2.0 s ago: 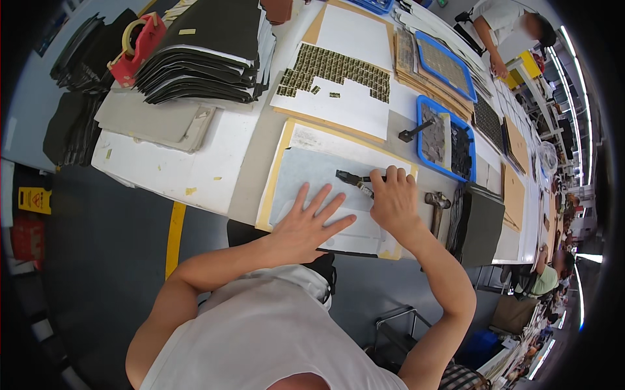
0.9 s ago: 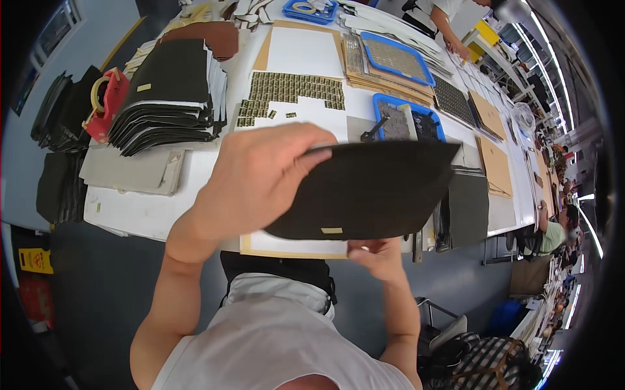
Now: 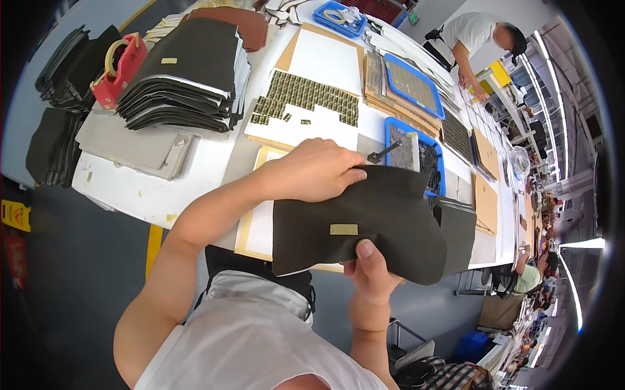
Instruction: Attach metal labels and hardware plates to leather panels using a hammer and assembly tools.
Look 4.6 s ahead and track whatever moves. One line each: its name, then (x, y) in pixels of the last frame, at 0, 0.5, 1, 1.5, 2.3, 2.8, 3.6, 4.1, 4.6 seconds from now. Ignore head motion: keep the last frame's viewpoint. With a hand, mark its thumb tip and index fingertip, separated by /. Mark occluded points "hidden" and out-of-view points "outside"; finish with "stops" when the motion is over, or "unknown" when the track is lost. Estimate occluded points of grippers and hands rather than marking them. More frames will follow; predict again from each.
black leather panel with pale backing: (356, 222) (343, 161) (168, 41) (190, 50) stops
black leather panel with pale backing: (458, 234) (458, 234) (458, 234) (458, 234) (455, 240) (455, 237) (292, 212) stops
small gold metal label: (306, 122) (306, 122) (306, 122) (306, 122) (306, 122) (306, 122) (306, 122) (303, 127) (326, 167)
left hand: (360, 174)/(352, 173) (319, 106)/(311, 105) (173, 68)/(182, 38) (302, 189)/(315, 163) (308, 213)/(319, 194) (305, 192)/(308, 180) (288, 164)/(279, 160) (297, 192)/(300, 172) (294, 197)/(304, 179)
right hand: (359, 243)/(363, 217) (351, 236)/(350, 218) (323, 212)/(339, 187) (211, 265)/(201, 250) (430, 278)/(436, 267) (458, 260)/(460, 256) (314, 129)/(311, 121) (307, 134)/(309, 128) (324, 176)/(329, 171)

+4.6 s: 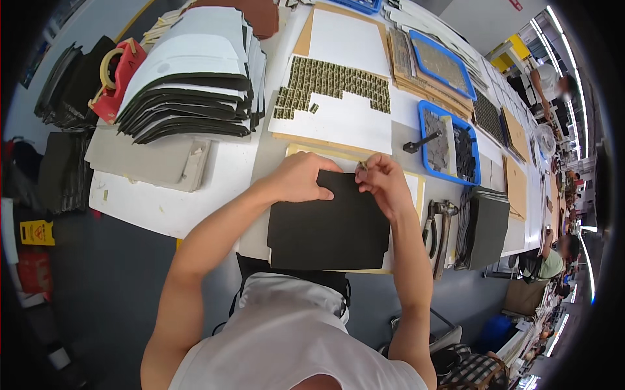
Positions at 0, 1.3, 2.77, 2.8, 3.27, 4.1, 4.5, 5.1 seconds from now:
black leather panel with pale backing: (328, 220) (327, 222) (336, 217) (336, 216) (338, 212) (330, 217) stops
small gold metal label: (363, 166) (337, 195) (340, 194) (338, 192) (337, 185) (327, 189) (328, 188) (333, 192)
right hand: (360, 172)/(365, 167) (339, 199)/(344, 195) (374, 178)/(393, 161) (376, 179)/(394, 161) (377, 184)/(384, 174) (371, 190)/(377, 180) (372, 190)/(378, 180) (380, 198)/(387, 190)

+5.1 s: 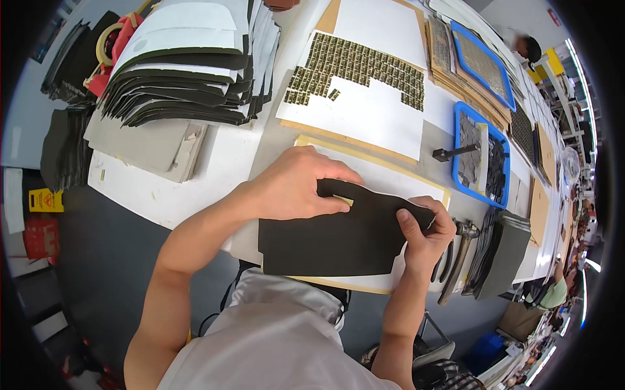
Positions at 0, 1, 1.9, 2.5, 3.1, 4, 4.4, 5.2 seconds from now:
black leather panel with pale backing: (334, 232) (333, 234) (330, 244) (338, 216) stops
small gray backing plate: hidden hidden hidden hidden hidden (448, 173) (361, 177) (346, 185)
left hand: (342, 209)/(354, 185) (327, 201)/(332, 176) (355, 200)/(358, 180) (333, 188)/(342, 171) (336, 201)/(347, 181) (342, 206)/(355, 179) (338, 204)/(345, 180) (335, 189)/(342, 180)
right hand: (398, 212)/(408, 203) (373, 205)/(382, 193) (374, 219)/(364, 191) (388, 237)/(404, 216) (467, 171)/(469, 163) (444, 179)/(449, 170) (364, 181)/(364, 176) (354, 186)/(357, 182)

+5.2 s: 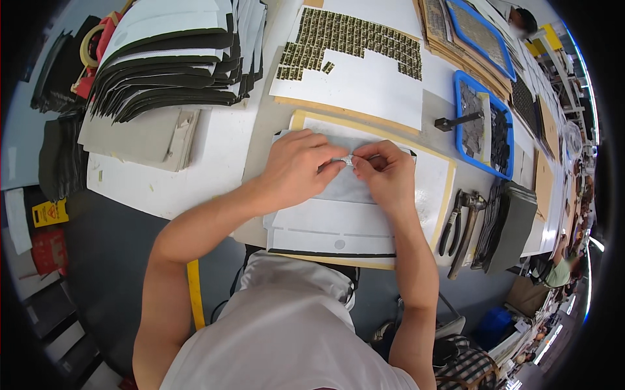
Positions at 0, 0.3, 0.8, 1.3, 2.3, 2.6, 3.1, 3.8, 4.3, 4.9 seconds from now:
small black hardware plate: hidden hidden hidden hidden hidden (497, 144) (519, 149) (357, 161) stops
right hand: (355, 160)/(358, 156) (357, 161)/(358, 156) (358, 158)/(355, 152) (354, 156)/(351, 150) (484, 148)/(484, 143) (489, 146)/(493, 140) (512, 151)/(512, 142) (366, 155)/(363, 153) (360, 158)/(360, 154) (358, 158)/(362, 154)

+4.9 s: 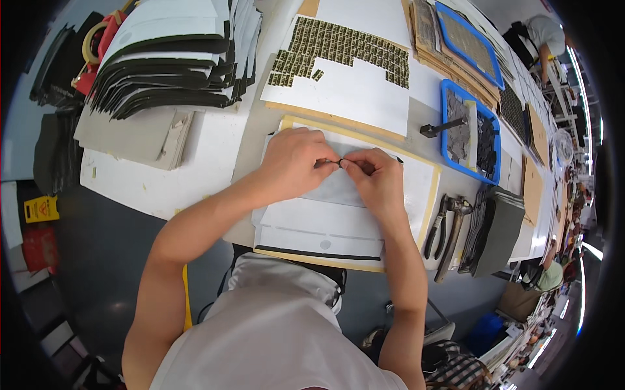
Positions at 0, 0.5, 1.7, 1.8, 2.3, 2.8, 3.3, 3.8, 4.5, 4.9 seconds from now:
hammer with wooden handle: (453, 236) (453, 236) (453, 236) (453, 236) (453, 236) (453, 236) (454, 235) (436, 194) (433, 183) (428, 185)
dark metal punch tool: (442, 127) (444, 128) (360, 155) (358, 156) (350, 153) (346, 152) (350, 149) (356, 151) (353, 154) (361, 157)
small black hardware plate: (340, 163) (349, 179) stops
left hand: (331, 166)/(331, 159) (334, 167)/(333, 163) (332, 168)/(332, 159) (331, 166)/(332, 158) (330, 168)/(335, 155) (336, 166)/(340, 157) (335, 160)/(342, 150) (340, 164)/(345, 154) (339, 165)/(342, 155) (344, 170)/(346, 160)
right hand: (345, 163)/(349, 159) (450, 135)/(457, 133) (350, 162)/(354, 152) (348, 164)/(352, 150) (354, 173)/(357, 131) (381, 182)/(394, 144) (443, 254)/(449, 244) (433, 227)/(444, 212) (445, 228)/(461, 225) (437, 229)/(450, 218)

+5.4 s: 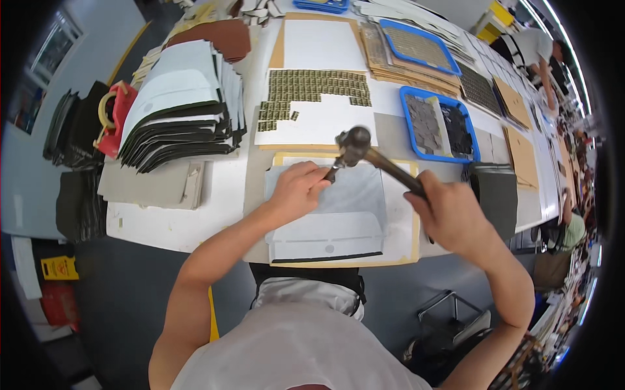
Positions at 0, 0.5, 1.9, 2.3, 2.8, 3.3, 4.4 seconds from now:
black leather panel with pale backing: (325, 213) (339, 209) (343, 224) (343, 224) (343, 224) (343, 224) (354, 226)
black-handled pliers: (429, 217) (429, 217) (375, 191) (373, 192) (373, 194) (368, 195) hidden
hammer with wooden handle: (393, 170) (450, 213) stops
dark metal punch tool: (335, 170) (337, 151) (403, 135) (403, 135) (403, 135) (403, 135) hidden
left hand: (327, 185)/(327, 176) (333, 165)/(335, 156) (349, 281)/(368, 242) (348, 270)/(368, 240) (347, 270)/(368, 239) unknown
right hand: (410, 202)/(423, 194) (448, 230)/(454, 223) (390, 199)/(386, 189) (390, 199)/(384, 189) (388, 200)/(386, 194) (380, 195)/(378, 192) (355, 303)/(353, 283)

